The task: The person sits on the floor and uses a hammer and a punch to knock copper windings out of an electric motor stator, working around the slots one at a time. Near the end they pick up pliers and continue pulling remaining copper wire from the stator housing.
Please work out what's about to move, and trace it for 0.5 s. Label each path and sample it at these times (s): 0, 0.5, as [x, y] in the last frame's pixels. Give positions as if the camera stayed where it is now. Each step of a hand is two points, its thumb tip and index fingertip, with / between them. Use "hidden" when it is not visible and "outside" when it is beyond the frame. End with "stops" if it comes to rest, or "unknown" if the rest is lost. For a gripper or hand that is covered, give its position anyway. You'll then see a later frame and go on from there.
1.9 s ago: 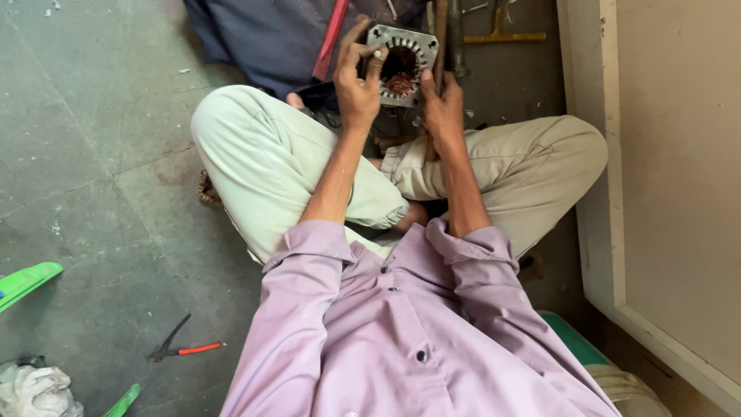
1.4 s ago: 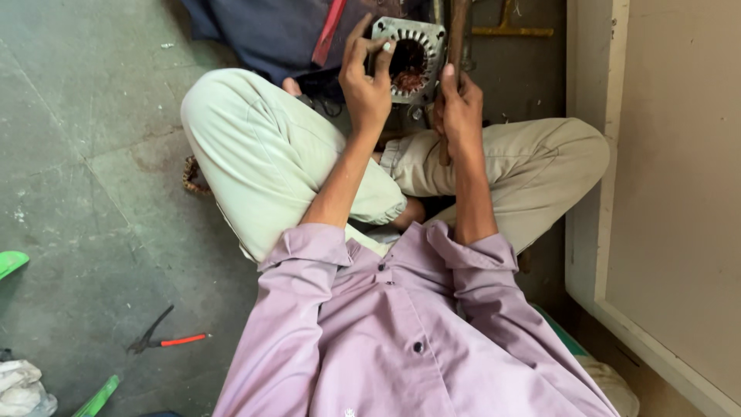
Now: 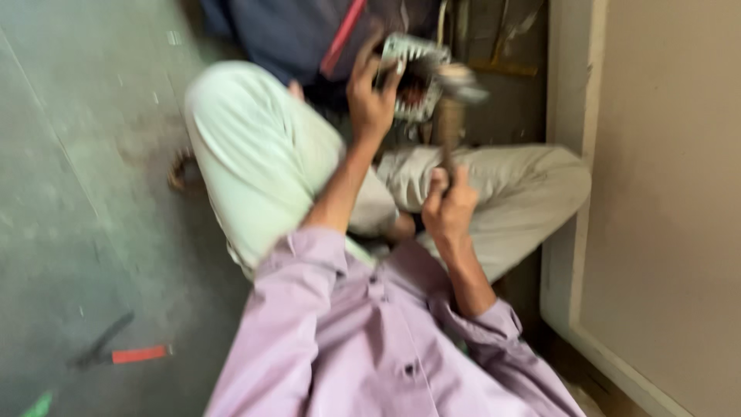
wooden-handled hammer: [449, 125] [488, 127]
left hand: [402, 61]/[393, 54] [406, 65]/[378, 31]
right hand: [437, 168]/[440, 167] [456, 165]/[455, 168]

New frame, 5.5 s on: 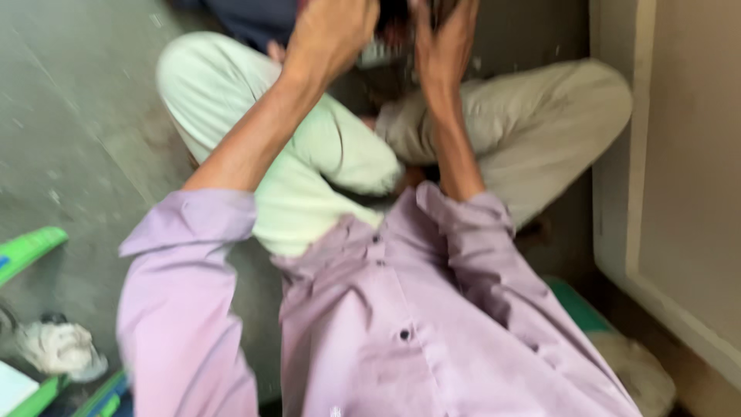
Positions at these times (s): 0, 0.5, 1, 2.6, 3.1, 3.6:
wooden-handled hammer: hidden [443, 8] outside [431, 3] [429, 18] [434, 18]
thin metal punch: hidden hidden hidden outside [335, 40] hidden

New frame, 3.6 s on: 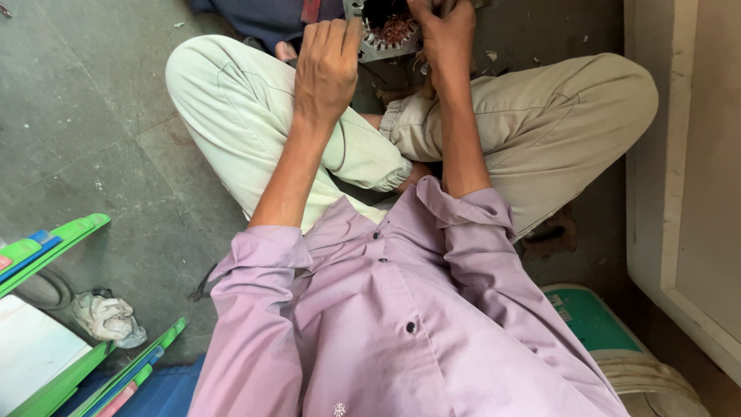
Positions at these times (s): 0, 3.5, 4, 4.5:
wooden-handled hammer: [446, 6] [446, 68] [459, 79] [499, 64]
motor stator with copper windings: [388, 16] [405, 26] stops
right hand: outside [466, 120]/[477, 121] [442, 124]/[447, 127] [468, 115]/[461, 117]

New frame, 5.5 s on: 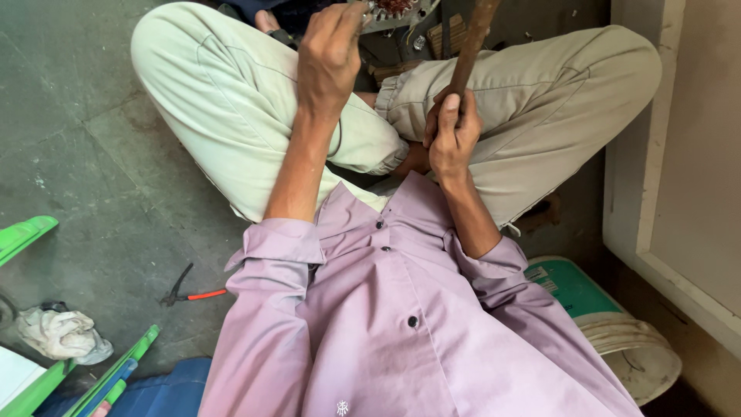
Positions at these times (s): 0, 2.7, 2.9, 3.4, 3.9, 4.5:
wooden-handled hammer: [471, 49] [514, 75] [504, 54] [509, 42] [509, 44] [501, 51]
thin metal punch: [368, 14] hidden [372, 7] outside outside hidden
right hand: [454, 97]/[438, 103] [471, 116]/[457, 110] [471, 95]/[456, 98] [474, 96]/[454, 101] [482, 94]/[458, 100] [479, 99]/[454, 106]

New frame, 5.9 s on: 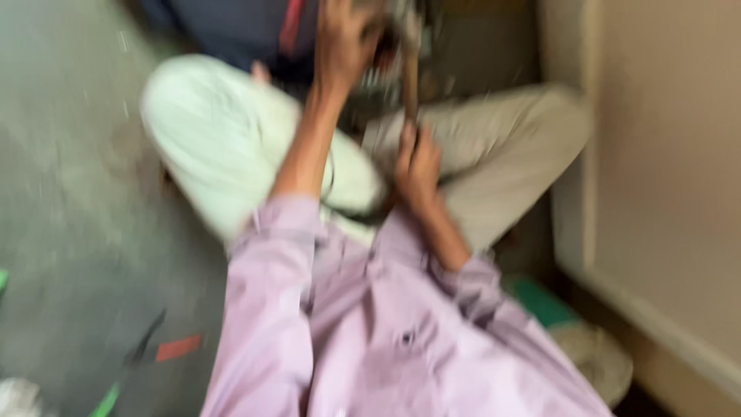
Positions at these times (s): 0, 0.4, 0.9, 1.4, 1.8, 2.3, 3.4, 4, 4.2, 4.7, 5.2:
wooden-handled hammer: [410, 81] [412, 83] [423, 90] [418, 74] [439, 84] [419, 88] [476, 157] [501, 170] [440, 78] [508, 209] [436, 82]
left hand: [383, 23]/[383, 10] [388, 23]/outside [381, 16]/[379, 0] [386, 16]/[383, 1] [388, 16]/outside [386, 19]/outside [363, 5]/outside [358, 3]/outside unknown
right hand: [408, 136]/[410, 135] [409, 122]/[406, 126] [411, 124]/[412, 127] [413, 120]/[417, 119] [418, 125]/[419, 125] [406, 125]/[404, 129] [405, 129]/[408, 133] [423, 155]/[425, 144] [417, 131]/[420, 127] [425, 150]/[422, 146] [421, 133]/[411, 141]

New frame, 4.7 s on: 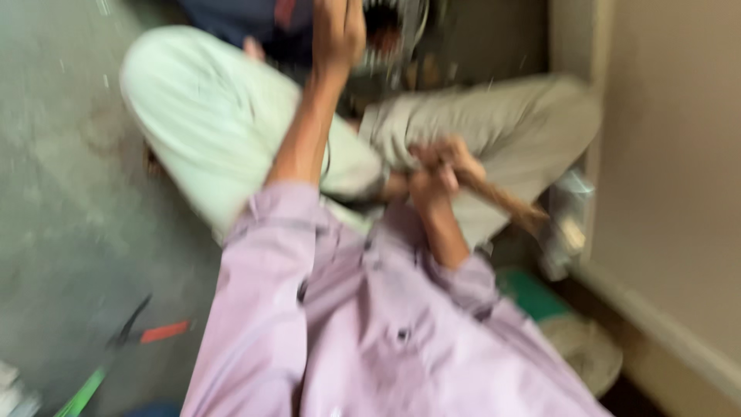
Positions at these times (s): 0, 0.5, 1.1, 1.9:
wooden-handled hammer: [507, 204] [440, 69] [435, 78] [432, 89]
right hand: [424, 141]/[421, 137] [423, 122]/[411, 131] [415, 121]/[400, 130] [417, 121]/[399, 133]

